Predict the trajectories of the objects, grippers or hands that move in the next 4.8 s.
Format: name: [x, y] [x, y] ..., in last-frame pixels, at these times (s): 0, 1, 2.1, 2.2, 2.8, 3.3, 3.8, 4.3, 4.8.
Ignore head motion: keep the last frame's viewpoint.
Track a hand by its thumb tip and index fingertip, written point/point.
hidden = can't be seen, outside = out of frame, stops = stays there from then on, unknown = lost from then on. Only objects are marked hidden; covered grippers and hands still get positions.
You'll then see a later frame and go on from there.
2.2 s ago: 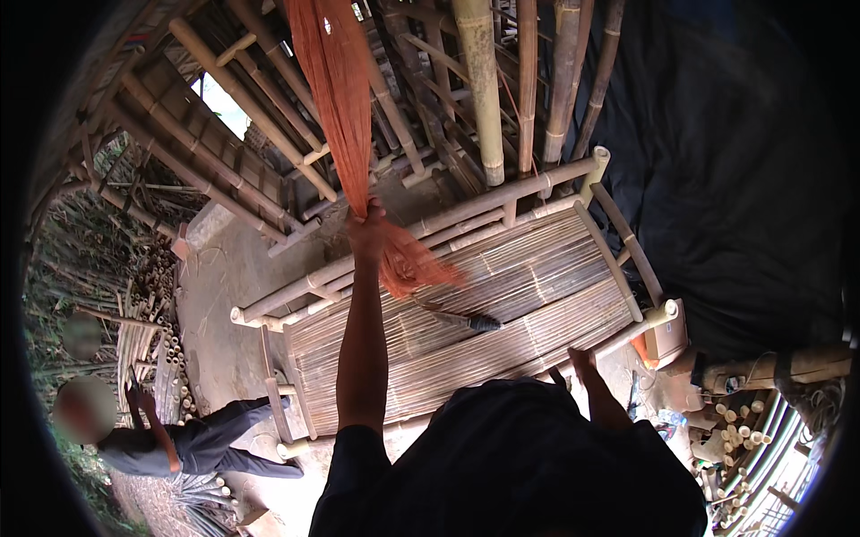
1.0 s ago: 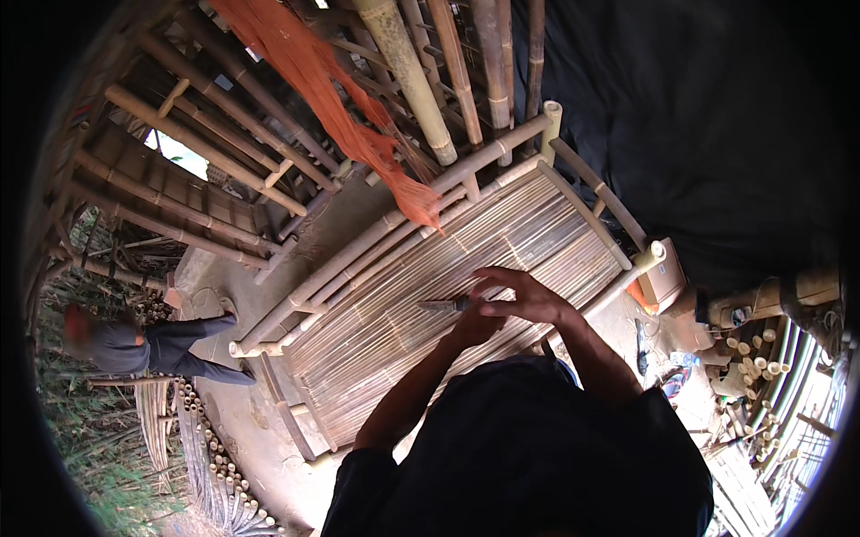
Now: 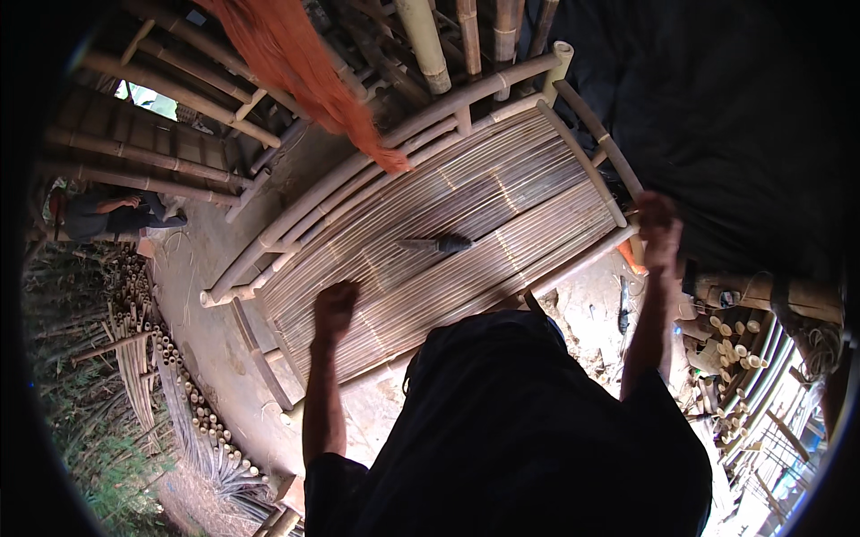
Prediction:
black-handled knife: [437, 243] [437, 243] [430, 244] [430, 244] [553, 302] [654, 268] [658, 246] stops
left hand: [357, 286]/[361, 291] [464, 285]/[459, 288] [449, 371]/[447, 379] [450, 374]/[447, 381] [418, 300]/[415, 305] [518, 320]/[512, 325] [582, 345]/[579, 348] [583, 316]/[581, 318] [373, 298]/[379, 296]
right hand: [653, 214]/[641, 195] [617, 216]/[608, 215] [463, 255]/[459, 239] [461, 255]/[457, 241] [539, 340]/[555, 332] [637, 284]/[643, 287] [646, 258]/[653, 261] [606, 288]/[604, 275] [589, 305]/[590, 307]

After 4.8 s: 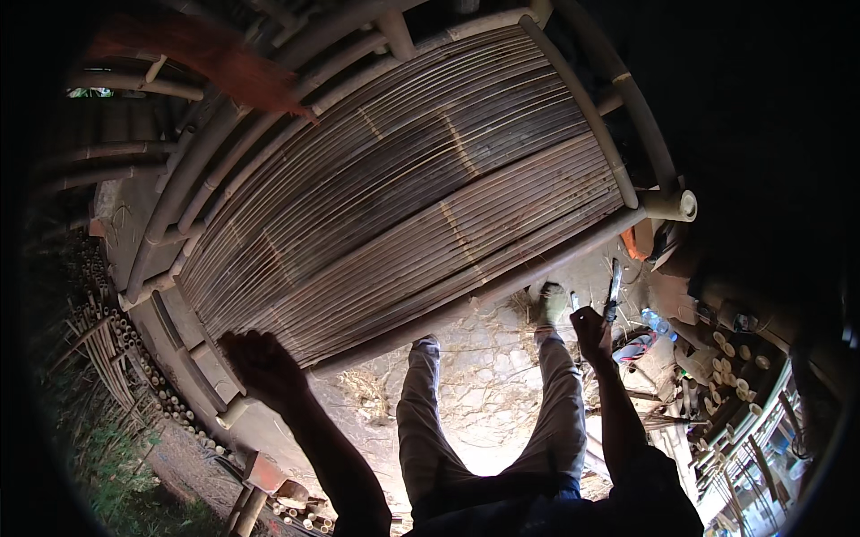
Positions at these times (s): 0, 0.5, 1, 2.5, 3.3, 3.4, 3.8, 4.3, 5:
bundle of long thin bamboo strips: hidden hidden hidden hidden hidden hidden hidden [267, 188] [301, 288]
left hand: [223, 348]/[234, 342] [246, 406]/[249, 400] [365, 436]/[366, 429] [367, 379]/[357, 362] [186, 207]/[172, 200] [185, 199]/[175, 194] [175, 185]/[180, 197] [174, 187]/[178, 201] [183, 205]/[182, 196]
right hand: [573, 318]/[574, 320] [455, 296]/[467, 259] [362, 445]/[365, 406] [744, 334]/[737, 334] [330, 240]/[329, 216] [318, 227]/[317, 203] [288, 176]/[288, 150] [270, 171]/[281, 150] [329, 260]/[365, 273]

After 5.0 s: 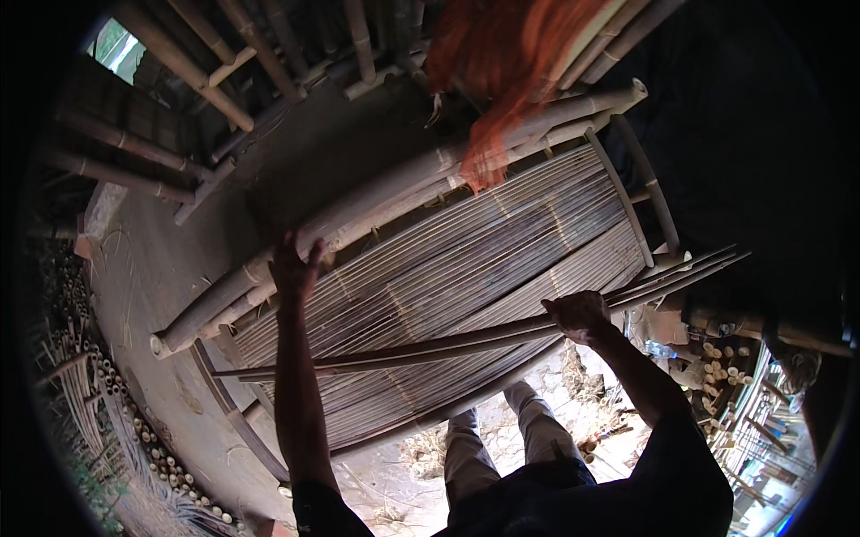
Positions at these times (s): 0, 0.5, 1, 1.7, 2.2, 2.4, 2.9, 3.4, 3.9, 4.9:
bundle of long thin bamboo strips: [497, 336] [523, 436] [524, 472] outside [291, 532] [256, 519] [191, 473] [146, 402] [107, 285] [266, 109]
left hand: [331, 240]/[312, 230] [483, 443]/[461, 448] [422, 529]/outside outside outside outside [218, 530]/[222, 528] [164, 464]/[166, 463] [111, 336]/[114, 328] [123, 237]/[127, 235]
right hand: [546, 310]/[563, 319] [510, 435]/[520, 425] [526, 507]/[529, 491] outside outside outside [191, 504]/[197, 498] [134, 440]/[141, 435] [96, 291]/[107, 271] [229, 122]/[235, 124]

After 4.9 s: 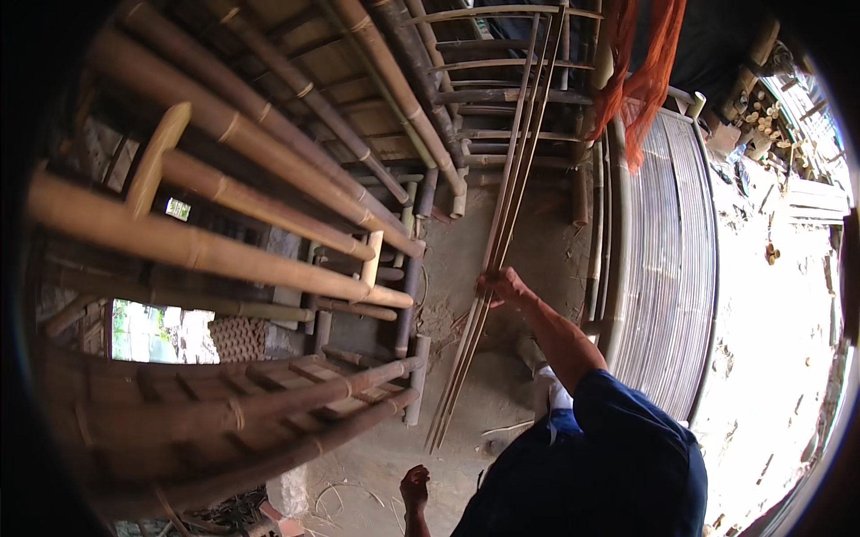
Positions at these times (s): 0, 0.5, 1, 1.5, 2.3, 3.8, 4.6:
bundle of long thin bamboo strips: [503, 242] [528, 210] [561, 211] [564, 219] [562, 231] stops
bamboo bench seat slats: [668, 255] [668, 255] [668, 255] [668, 255] [668, 255] [668, 255] [656, 312]
left hand: [423, 471]/[422, 466] [453, 441]/[448, 438] [450, 435]/[447, 434] [454, 395]/[452, 392] [450, 420]/[448, 416] [581, 440]/[566, 433] [578, 442]/[564, 442]
right hand: [480, 278]/[478, 278] [514, 231]/[513, 235] [546, 225]/[549, 232] [561, 229]/[562, 234] [564, 247]/[572, 242] [616, 427]/[614, 415] [596, 406]/[591, 392]

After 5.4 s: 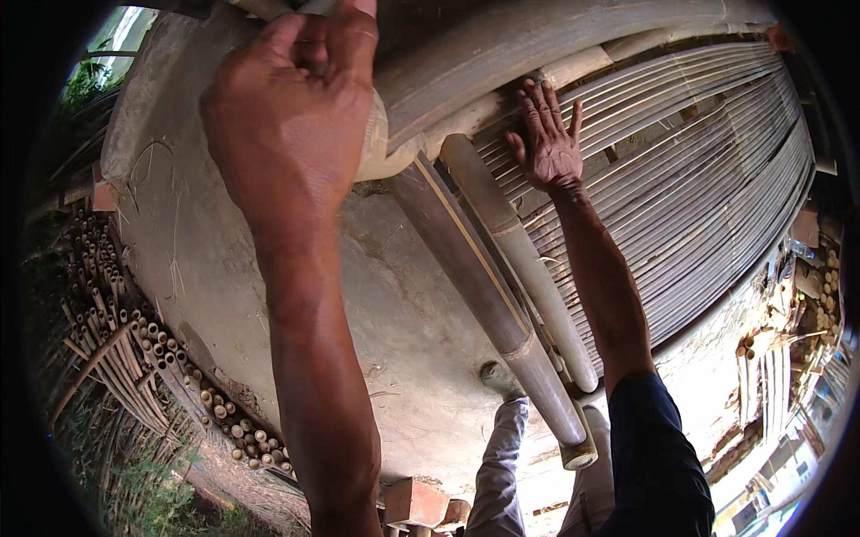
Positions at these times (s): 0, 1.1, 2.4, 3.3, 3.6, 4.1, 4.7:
bamboo bench seat slats: [672, 188] [642, 171] [634, 169] [631, 177] [630, 178] [632, 179] [638, 179]
left hand: [351, 13]/[319, 35] [576, 141]/[509, 120] [593, 161]/[551, 129] [586, 169]/[533, 146] unknown
right hand: [508, 140]/[523, 97] [556, 102]/[564, 74] [652, 253]/[656, 226] [619, 121]/[624, 92] [610, 163]/[611, 136] [633, 127]/[636, 103] [647, 165]/[645, 140]

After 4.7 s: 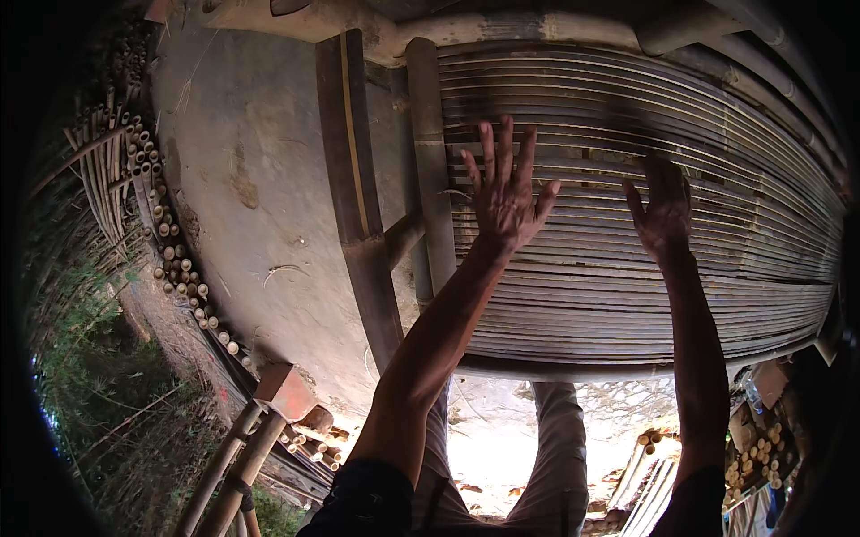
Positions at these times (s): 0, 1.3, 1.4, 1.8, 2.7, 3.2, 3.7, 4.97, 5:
bamboo bench seat slats: [632, 208] [635, 211] [633, 204] [628, 221] [624, 250] [622, 259] [686, 279] [796, 237] [797, 235]
left hand: [559, 172]/[520, 117] [543, 234]/[522, 192] [540, 215]/[514, 172] [542, 283]/[522, 242] [537, 345]/[514, 308] [548, 308]/[523, 271] [545, 311]/[511, 271] [750, 284]/[745, 247] [759, 280]/[754, 246]
right hand: [631, 177]/[642, 150] [593, 313]/[612, 288] [595, 318]/[613, 295] [589, 328]/[625, 305] [581, 349]/[596, 337] [590, 333]/[608, 321] [688, 329]/[717, 322] [800, 292]/[811, 283] [799, 292]/[810, 283]

